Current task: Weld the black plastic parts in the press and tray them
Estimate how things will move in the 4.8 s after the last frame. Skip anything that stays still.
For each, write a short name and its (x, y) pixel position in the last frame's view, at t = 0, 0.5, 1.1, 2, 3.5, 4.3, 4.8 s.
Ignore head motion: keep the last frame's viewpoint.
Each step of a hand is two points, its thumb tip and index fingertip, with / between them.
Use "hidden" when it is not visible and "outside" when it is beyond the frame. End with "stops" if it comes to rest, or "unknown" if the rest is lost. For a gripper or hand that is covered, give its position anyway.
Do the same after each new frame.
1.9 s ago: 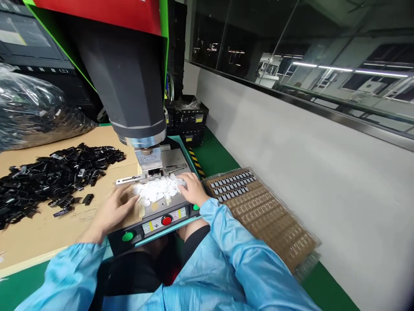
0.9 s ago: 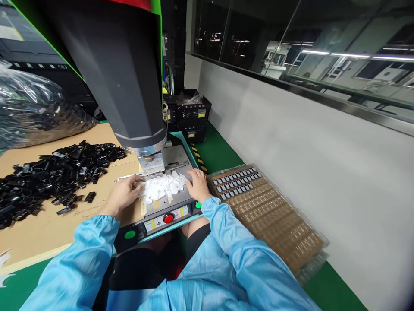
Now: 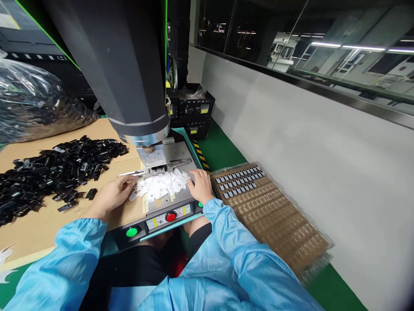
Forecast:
left hand: (135, 184)/(135, 181) (140, 185)/(138, 182) (135, 205)/(130, 189) (159, 196)/(153, 179) (147, 192)/(144, 185) (158, 198)/(153, 184) (161, 189)/(157, 188)
right hand: (189, 179)/(189, 173) (190, 180)/(189, 174) (190, 180)/(188, 174) (171, 180)/(172, 180) (173, 180)/(170, 180) (168, 186)/(167, 185) (170, 185)/(168, 183)

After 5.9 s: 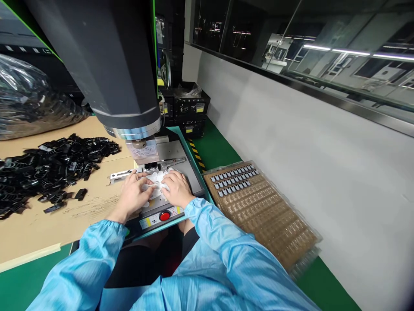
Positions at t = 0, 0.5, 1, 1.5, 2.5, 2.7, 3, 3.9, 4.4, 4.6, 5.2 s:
left hand: (153, 185)/(151, 185) (148, 193)/(144, 182) (156, 196)/(151, 179) stops
right hand: (162, 188)/(161, 184) (162, 188)/(161, 184) (168, 177)/(166, 171) (165, 178)/(163, 174) (169, 175)/(166, 175) (181, 169)/(177, 167) (184, 170)/(180, 168) (182, 176)/(179, 172) (180, 177)/(174, 175) (178, 176)/(175, 174) (182, 166)/(181, 166)

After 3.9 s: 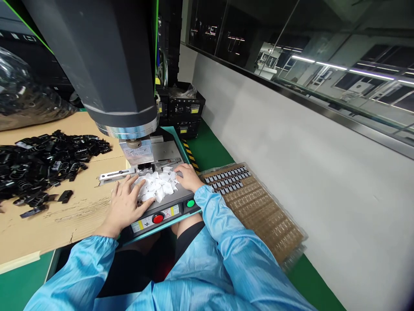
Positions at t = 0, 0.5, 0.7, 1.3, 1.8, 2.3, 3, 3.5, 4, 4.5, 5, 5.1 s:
right hand: (177, 176)/(174, 172) (175, 178)/(169, 175) (173, 176)/(169, 175) (177, 167)/(176, 166) (179, 172)/(180, 169) (181, 173)/(181, 168) (192, 174)/(189, 172) (179, 164)/(178, 161) (187, 171)/(187, 169) (188, 173)/(188, 173) (178, 174)/(176, 172) (176, 179)/(176, 178)

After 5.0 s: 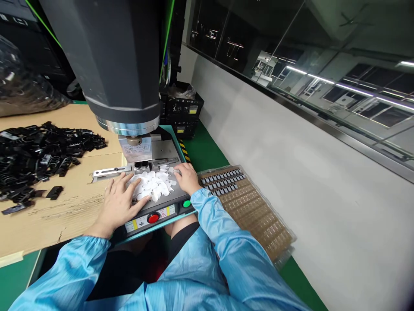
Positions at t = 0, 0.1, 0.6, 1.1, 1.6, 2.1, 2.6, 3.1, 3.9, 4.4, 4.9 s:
right hand: (174, 173)/(173, 171) (172, 178)/(172, 177) (174, 179)/(177, 180) (177, 180)/(178, 178) (186, 177)/(187, 175) (174, 177)/(170, 174) (173, 182)/(165, 182) (175, 184)/(167, 182) (185, 180)/(186, 178) (170, 173)/(168, 172) (161, 181)/(161, 177)

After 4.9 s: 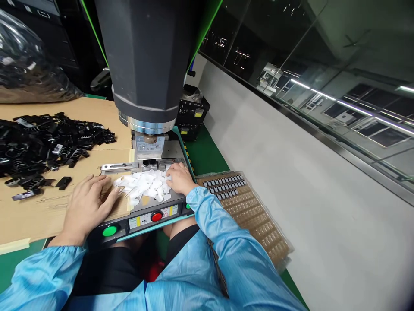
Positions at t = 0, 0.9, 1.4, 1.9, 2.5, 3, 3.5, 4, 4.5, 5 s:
black plastic part with white insert: (146, 162) (146, 162) (146, 162) (146, 162) (146, 163) (147, 164) (144, 166) (148, 195) (151, 197) (148, 202)
black plastic part with white insert: (152, 162) (152, 162) (152, 162) (152, 162) (153, 162) (166, 166) (174, 179) (164, 195) (160, 199) (162, 199)
left hand: (117, 191)/(112, 181) (138, 197)/(130, 178) (158, 189)/(148, 172) (151, 183)/(143, 170) (147, 163)/(147, 162) (153, 164)/(147, 162) (147, 170)/(146, 165) (151, 204)/(146, 195) (155, 207)/(150, 198) (147, 204)/(145, 198)
right hand: (167, 181)/(167, 177) (160, 200)/(164, 177) (162, 183)/(167, 166) (161, 179)/(163, 167) (152, 160)/(153, 158) (169, 167)/(167, 163) (172, 181)/(172, 174) (163, 199)/(162, 188) (159, 204)/(158, 192) (161, 203)/(164, 193)

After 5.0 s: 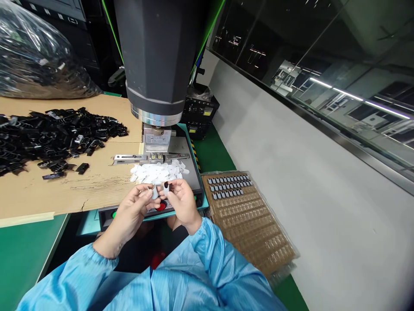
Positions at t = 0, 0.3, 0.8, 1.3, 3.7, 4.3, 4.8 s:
black plastic part with white insert: (154, 193) (149, 195) (150, 198) (151, 197) (241, 194) hidden hidden
black plastic part with white insert: (166, 187) (169, 190) (165, 193) (169, 193) (246, 193) hidden hidden
right hand: (165, 191)/(168, 183) (172, 188)/(168, 180) (169, 190)/(166, 185) (171, 190)/(171, 186) (247, 193)/(247, 189) (239, 182)/(238, 179) (185, 176)/(185, 170)

